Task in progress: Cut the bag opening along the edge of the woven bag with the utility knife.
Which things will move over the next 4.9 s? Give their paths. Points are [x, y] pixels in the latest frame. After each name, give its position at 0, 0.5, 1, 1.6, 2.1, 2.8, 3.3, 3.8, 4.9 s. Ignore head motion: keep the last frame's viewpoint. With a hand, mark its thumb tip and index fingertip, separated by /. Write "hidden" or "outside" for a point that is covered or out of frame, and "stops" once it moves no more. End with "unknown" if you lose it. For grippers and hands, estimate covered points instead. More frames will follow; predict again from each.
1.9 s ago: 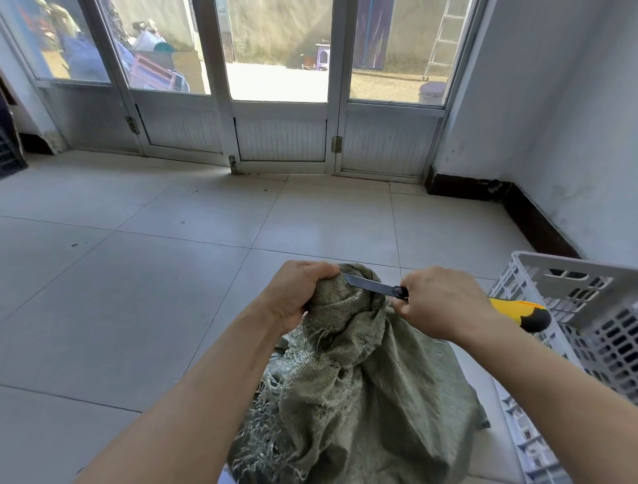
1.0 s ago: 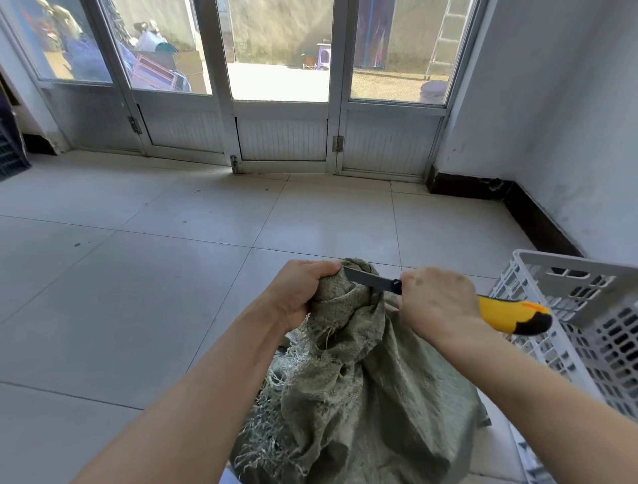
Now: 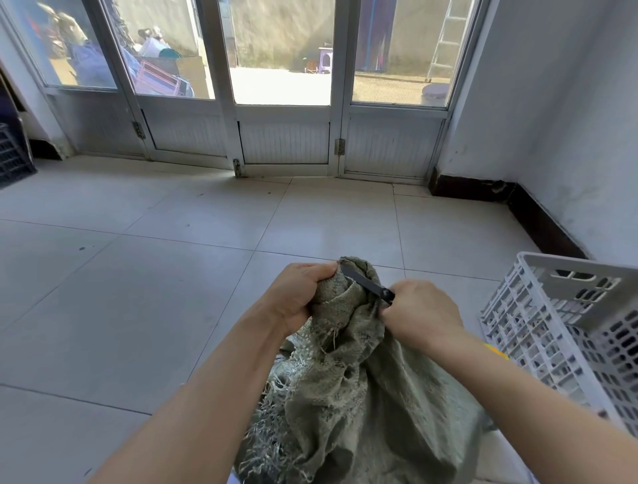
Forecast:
green woven bag: [359, 385] [358, 383] [358, 384] [356, 385] [358, 383] [348, 381] [353, 386] [357, 386] [359, 355]
yellow and black utility knife: [427, 315] [439, 303] [440, 300] [405, 312] [426, 309] [397, 340] [384, 279] [393, 288] [425, 270]
left hand: [337, 267]/[349, 275] [340, 264]/[350, 273] [328, 259]/[339, 272] [333, 261]/[346, 274] [335, 261]/[348, 271] [325, 252]/[333, 271] [349, 269]/[349, 288] [345, 271]/[342, 278] [333, 214]/[321, 233]
right hand: [386, 302]/[390, 309] [402, 273]/[399, 286] [392, 278]/[391, 285] [386, 304]/[384, 305] [388, 286]/[392, 296] [348, 300]/[369, 303] [344, 267]/[343, 265] [353, 277]/[359, 279] [392, 245]/[404, 242]

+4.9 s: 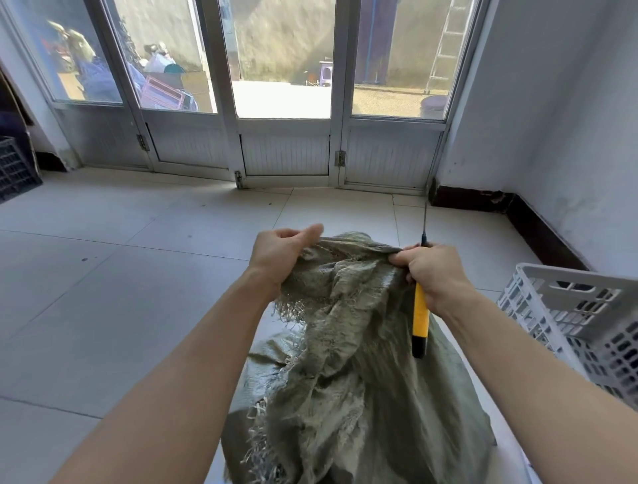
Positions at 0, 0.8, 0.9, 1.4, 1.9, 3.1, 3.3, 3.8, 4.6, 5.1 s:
green woven bag: [357, 369] [356, 368] [354, 366] [357, 357] [352, 366] [352, 385] [351, 387] [347, 384] [349, 381] [355, 384]
yellow and black utility knife: [422, 284] [413, 285] [412, 283] [428, 274] [383, 290] [387, 294] [388, 289] [382, 300] [388, 291] [394, 298]
left hand: [331, 229]/[319, 248] [335, 257]/[333, 253] [350, 298]/[342, 304] [320, 271]/[319, 272] [331, 257]/[333, 253] [339, 282]/[351, 279] [338, 275]/[346, 283] [341, 285]/[347, 278] [350, 272]/[344, 272] [334, 266]/[327, 272]
right hand: [389, 259]/[400, 257] [368, 263]/[374, 265] [376, 251]/[380, 258] [389, 243]/[413, 236] [339, 279]/[352, 267] [346, 275]/[349, 269] [353, 280]/[352, 272] [340, 277]/[344, 281] [361, 271]/[365, 264] [357, 287]/[357, 277]

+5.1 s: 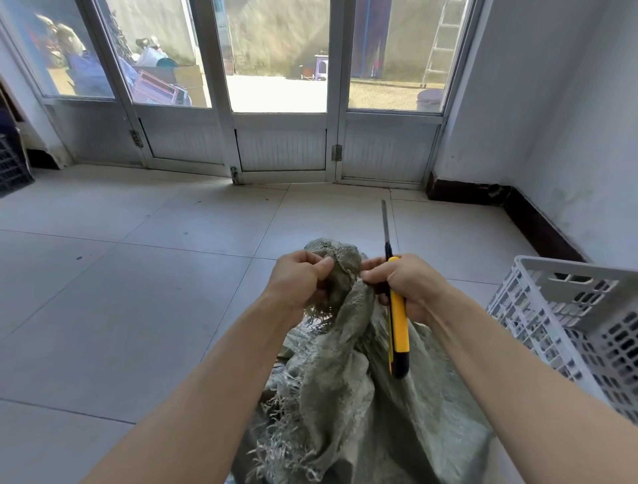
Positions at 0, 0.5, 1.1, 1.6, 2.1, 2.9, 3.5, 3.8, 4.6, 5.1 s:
green woven bag: [357, 379] [358, 379] [361, 386] [362, 389] [360, 391] stops
yellow and black utility knife: [395, 291] [390, 285] [409, 281] [403, 290] [397, 299] [400, 302] [419, 304] [447, 319] [450, 325] [406, 319]
left hand: [333, 260]/[327, 266] [336, 255]/[329, 251] [359, 280]/[358, 284] [354, 277]/[363, 287] [349, 288]/[357, 295] [358, 283]/[358, 292] [350, 274]/[355, 290] [347, 269]/[355, 286] [344, 268]/[354, 288] [342, 271]/[358, 288]
right hand: [357, 281]/[358, 271] [352, 272]/[358, 264] [369, 274]/[371, 270] [360, 283]/[365, 283] [356, 297]/[361, 292] [361, 293]/[361, 291] [379, 261]/[391, 296] [386, 300]/[426, 326] [374, 293]/[421, 326] [368, 291]/[408, 331]

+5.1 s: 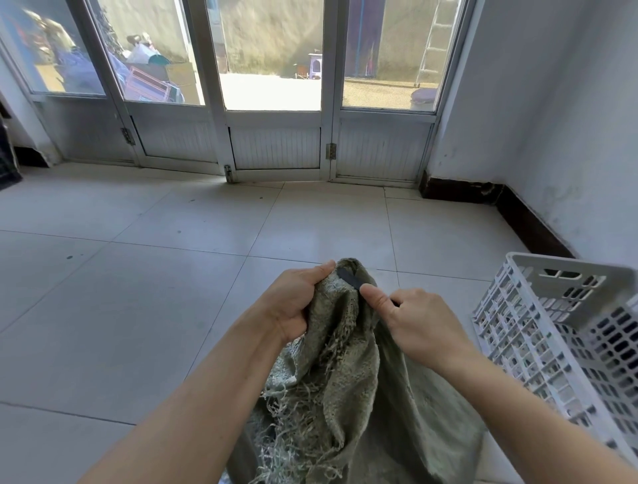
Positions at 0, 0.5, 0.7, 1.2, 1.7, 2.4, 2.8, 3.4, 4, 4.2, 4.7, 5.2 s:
yellow and black utility knife: [399, 312] [409, 363] [432, 331] [406, 358] [390, 308] [386, 305] [377, 303] [424, 312] [429, 316] [416, 316] [397, 351] [422, 309]
left hand: [336, 266]/[352, 283] [335, 273]/[353, 290] [334, 277]/[352, 291] [333, 272]/[354, 291] [340, 280]/[350, 281] [337, 280]/[348, 280] [333, 272]/[346, 278] [325, 267]/[336, 277] [323, 270]/[332, 277] [325, 269]/[334, 276] [334, 261]/[345, 277] [333, 257]/[340, 270]
right hand: [361, 285]/[401, 325] [360, 281]/[382, 331] [354, 292]/[395, 322] [354, 279]/[381, 331] [354, 271]/[382, 322] [346, 272]/[376, 312] [344, 265]/[369, 312] [350, 282]/[390, 305] [349, 281]/[390, 308] [346, 278]/[388, 314] [360, 270]/[376, 320] [361, 282]/[396, 306]

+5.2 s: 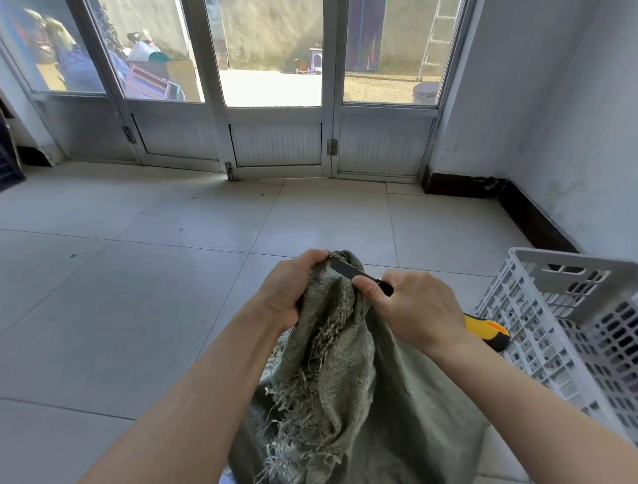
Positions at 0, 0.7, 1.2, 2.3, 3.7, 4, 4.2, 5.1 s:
green woven bag: [351, 380] [352, 387] [352, 386] [354, 391] [351, 395] [352, 397] [356, 395] [350, 393]
yellow and black utility knife: [421, 305] [422, 313] [425, 313] [412, 318] [390, 363] [411, 331] [389, 315] [428, 319]
left hand: [331, 253]/[339, 266] [333, 259]/[345, 276] [325, 259]/[341, 276] [331, 268]/[352, 276] [333, 271]/[346, 284] [332, 286]/[346, 297] [334, 282]/[342, 285] [332, 278]/[343, 285]
right hand: [359, 278]/[395, 302] [360, 273]/[392, 307] [360, 277]/[402, 312] [350, 273]/[392, 314] [351, 276]/[365, 318] [351, 285]/[383, 321] [356, 286]/[391, 327] [356, 280]/[392, 301]

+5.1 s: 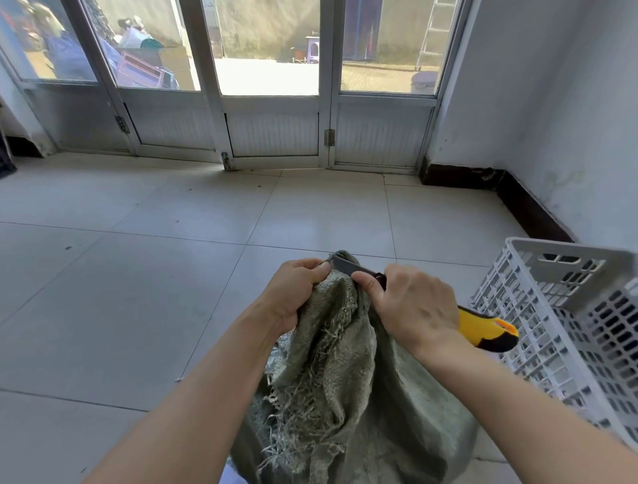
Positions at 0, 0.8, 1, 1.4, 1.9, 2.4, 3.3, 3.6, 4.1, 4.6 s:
yellow and black utility knife: [427, 305] [410, 317] [410, 306] [385, 276] [385, 287] [415, 301] [367, 286] [400, 299] [360, 264] [380, 290]
left hand: [331, 267]/[342, 273] [331, 270]/[341, 279] [316, 294]/[312, 314] [327, 252]/[334, 262] [326, 259]/[337, 264] [324, 253]/[334, 260] [323, 263]/[332, 270] [311, 268]/[318, 265] [337, 270]/[338, 272] [329, 260]/[324, 248]
right hand: [354, 268]/[391, 289] [351, 269]/[382, 308] [397, 230]/[397, 268] [349, 248]/[383, 292] [343, 261]/[386, 297] [348, 254]/[385, 290] [339, 257]/[362, 300] [361, 232]/[372, 269] [341, 265]/[339, 270] [340, 273]/[347, 275]

